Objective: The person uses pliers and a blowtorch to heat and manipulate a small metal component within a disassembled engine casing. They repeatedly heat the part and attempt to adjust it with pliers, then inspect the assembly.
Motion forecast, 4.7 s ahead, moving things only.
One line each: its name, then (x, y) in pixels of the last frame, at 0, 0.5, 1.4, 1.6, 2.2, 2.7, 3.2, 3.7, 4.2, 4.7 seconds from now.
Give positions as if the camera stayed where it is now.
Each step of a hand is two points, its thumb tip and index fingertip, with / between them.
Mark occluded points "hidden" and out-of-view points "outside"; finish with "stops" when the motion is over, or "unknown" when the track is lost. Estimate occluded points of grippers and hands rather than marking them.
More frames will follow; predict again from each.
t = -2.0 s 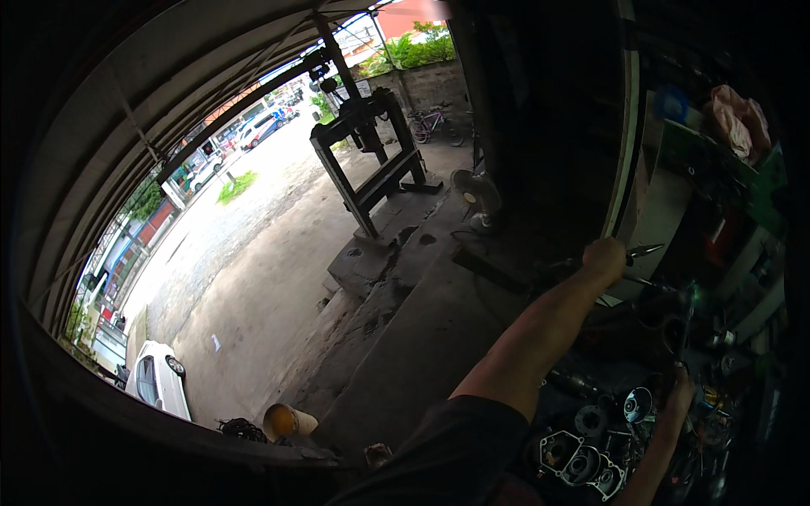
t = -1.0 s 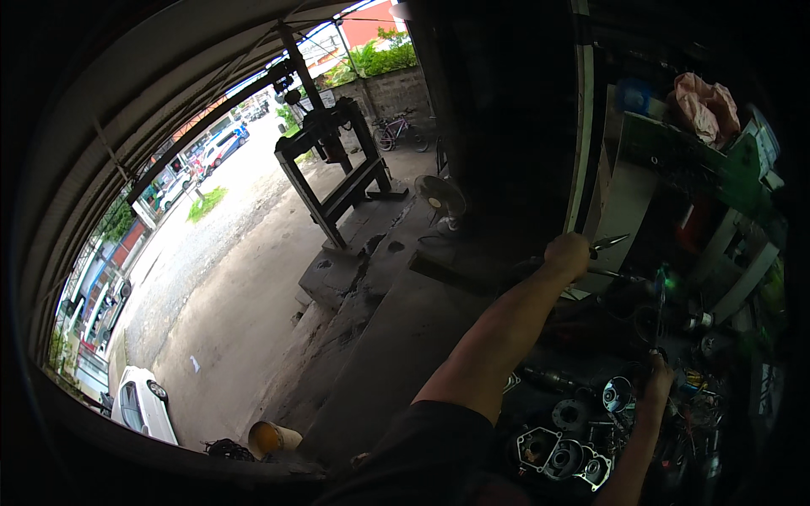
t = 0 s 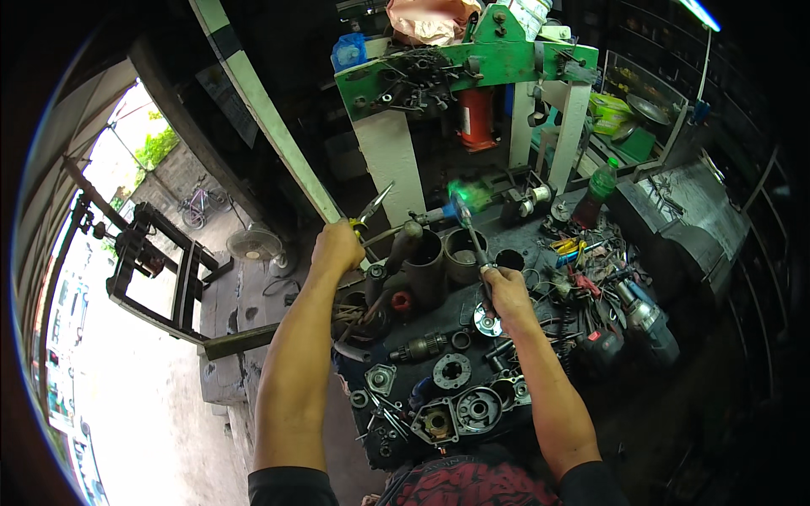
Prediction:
large copper-tipped soldering iron: (473, 237) (474, 236) (474, 237) (473, 238) (474, 237) (473, 238) (474, 238) (497, 235) (526, 253) (519, 263)
right hand: (484, 267)/(481, 282) (484, 265)/(480, 282) (484, 265)/(479, 282) (484, 267)/(479, 282) (483, 266)/(479, 282) (484, 266)/(479, 282) (483, 266)/(479, 282) (508, 266)/(518, 276) (544, 275)/(557, 275) (543, 267)/(543, 260)

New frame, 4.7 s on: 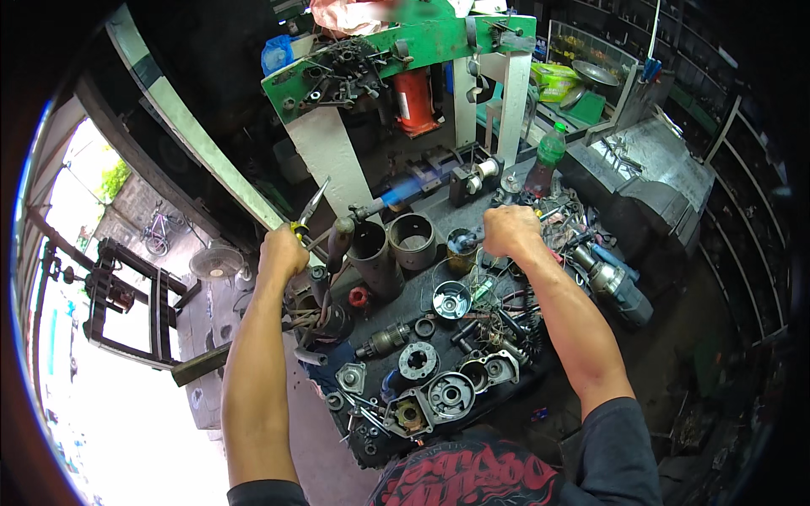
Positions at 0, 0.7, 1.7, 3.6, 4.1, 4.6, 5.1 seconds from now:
large copper-tipped soldering iron: (471, 242) (450, 221) (445, 227) (438, 223) (422, 224) (424, 224) (429, 228)
right hand: (496, 242)/(495, 235) (471, 251)/(485, 255) (463, 258)/(469, 256) (459, 250)/(463, 267) (436, 251)/(441, 270) (440, 254)/(446, 272) (449, 261)/(460, 266)

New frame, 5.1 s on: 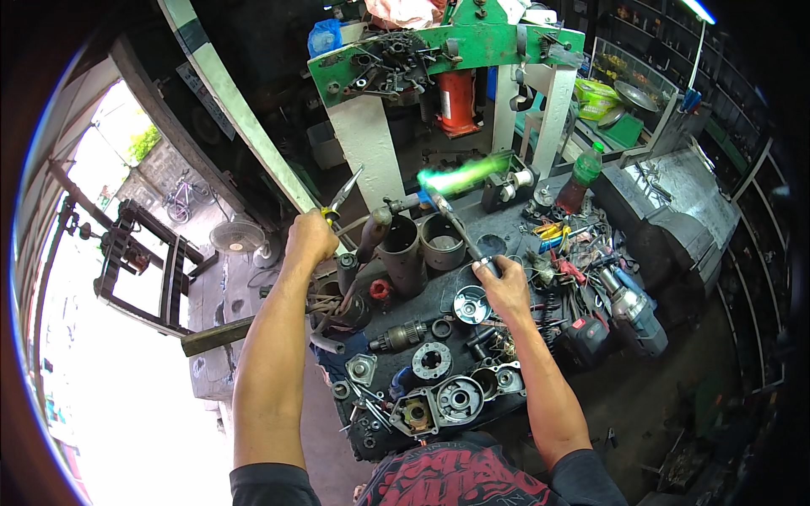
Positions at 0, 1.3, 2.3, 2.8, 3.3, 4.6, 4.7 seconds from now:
yellow-handled needle-nose pliers: (334, 206) (335, 206) (336, 205) (335, 206) (335, 205) (344, 405) (346, 403)
large copper-tipped soldering iron: (461, 230) (461, 229) (460, 228) (459, 229) (460, 229) (453, 361) (447, 366)
left hand: (325, 233)/(319, 223) (325, 231)/(320, 220) (325, 232)/(320, 220) (325, 231)/(319, 220) (327, 232)/(319, 221) (340, 427)/(329, 417) (343, 425)/(332, 416)
right hand: (477, 265)/(486, 272) (476, 265)/(488, 271) (476, 264)/(488, 270) (476, 265)/(487, 270) (476, 266)/(487, 272) (519, 375)/(508, 341) (516, 379)/(500, 346)

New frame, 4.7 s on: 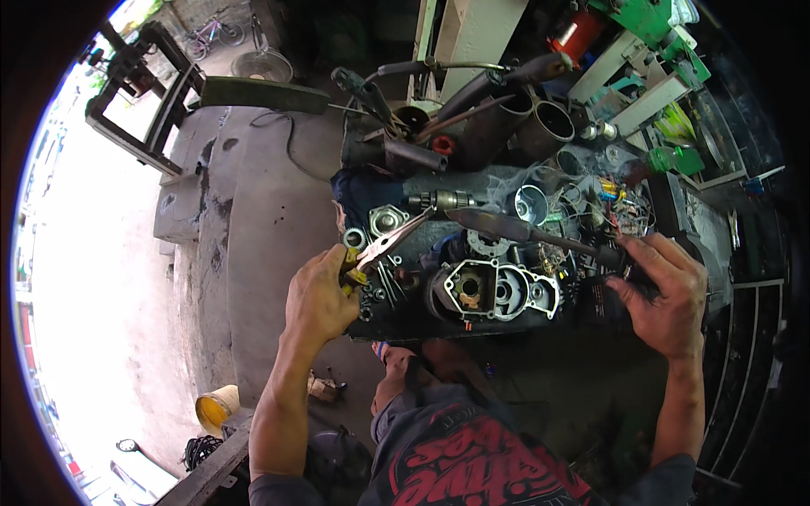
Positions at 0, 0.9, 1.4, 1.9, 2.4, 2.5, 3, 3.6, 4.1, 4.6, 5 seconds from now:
yellow-handled needle-nose pliers: (371, 253) (379, 248) (370, 255) (375, 280) (371, 290) (372, 291) (375, 293) (381, 293) (408, 289) (421, 293) (424, 297)
large copper-tipped soldering iron: (551, 240) (558, 229) (567, 262) (558, 298) (551, 299) stops
left hand: (355, 282)/(346, 265) (363, 276)/(351, 263) (367, 284)/(353, 270) (377, 311)/(362, 297) (375, 320)/(360, 305) (375, 321)/(361, 305) (378, 323)/(360, 310) (382, 321)/(365, 307) (427, 313)/(405, 303) (435, 320)/(417, 306) (432, 326)/(412, 314)
right hand: (615, 283)/(627, 240) (621, 271)/(628, 223) (639, 300)/(642, 254) (629, 325)/(617, 287) (625, 334)/(612, 291) (624, 334)/(612, 292) (629, 332)/(614, 290) (637, 334)/(613, 283) (626, 325)/(615, 283) (642, 327)/(615, 282) (639, 328)/(616, 278)

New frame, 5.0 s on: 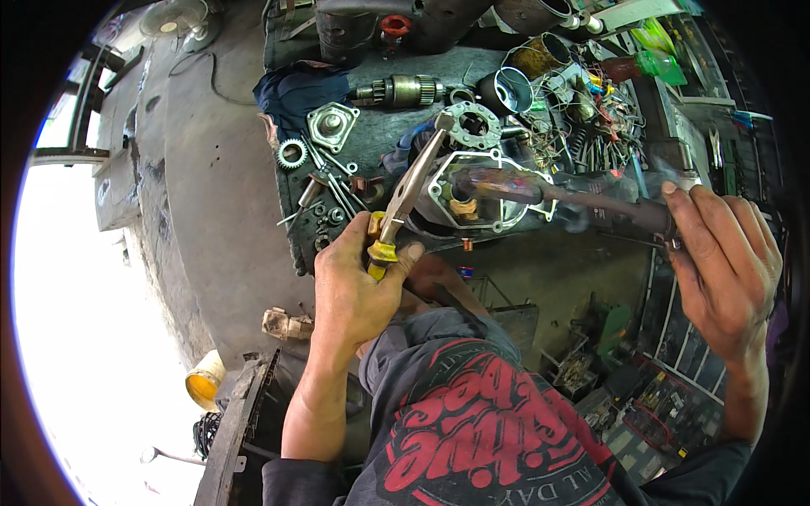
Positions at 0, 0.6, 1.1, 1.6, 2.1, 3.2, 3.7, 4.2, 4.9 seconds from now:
yellow-handled needle-nose pliers: (397, 211) (362, 231) (368, 222) (366, 224) (350, 228) (344, 235) (348, 234) stops
large copper-tipped soldering iron: (577, 199) (614, 199) (604, 190) (596, 189) (591, 199) (578, 172) (579, 163) (581, 173) (581, 177)
left hand: (415, 249)/(385, 236) (364, 267)/(330, 264) (354, 255)/(322, 249) (346, 258)/(318, 243) (341, 261)/(311, 248) (346, 275)/(315, 267) (354, 272)/(322, 263) stops
right hand: (688, 252)/(678, 189) (700, 259)/(711, 201) (704, 251)/(713, 192) (711, 249)/(712, 188) (702, 252)/(697, 192) (728, 227)/(692, 157) (717, 222)/(681, 146) (715, 226)/(681, 148) (717, 231)/(684, 154)

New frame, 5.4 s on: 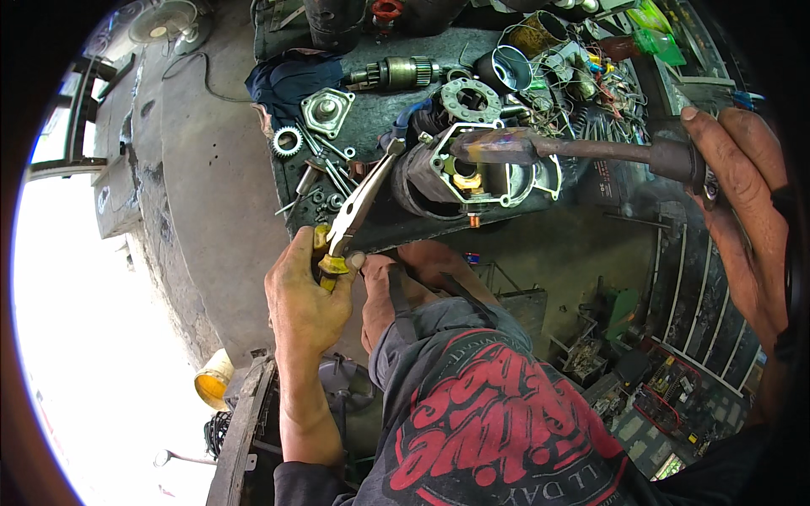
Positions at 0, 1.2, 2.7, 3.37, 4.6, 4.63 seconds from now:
yellow-handled needle-nose pliers: (348, 218) (347, 216) (324, 206) (360, 232) (315, 189) (315, 179)
large copper-tipped soldering iron: (586, 149) (584, 149) (621, 181) (580, 217) (584, 203) (583, 199)
left hand: (359, 255)/(324, 254) (358, 254)/(325, 247) (349, 238)/(319, 239) (371, 281)/(344, 266) (332, 222)/(303, 215) (330, 212)/(300, 205)
right hand: (728, 202)/(693, 121) (737, 208)/(698, 123) (667, 257)/(679, 222) (634, 272)/(654, 220) (647, 261)/(665, 213) (644, 261)/(663, 215)

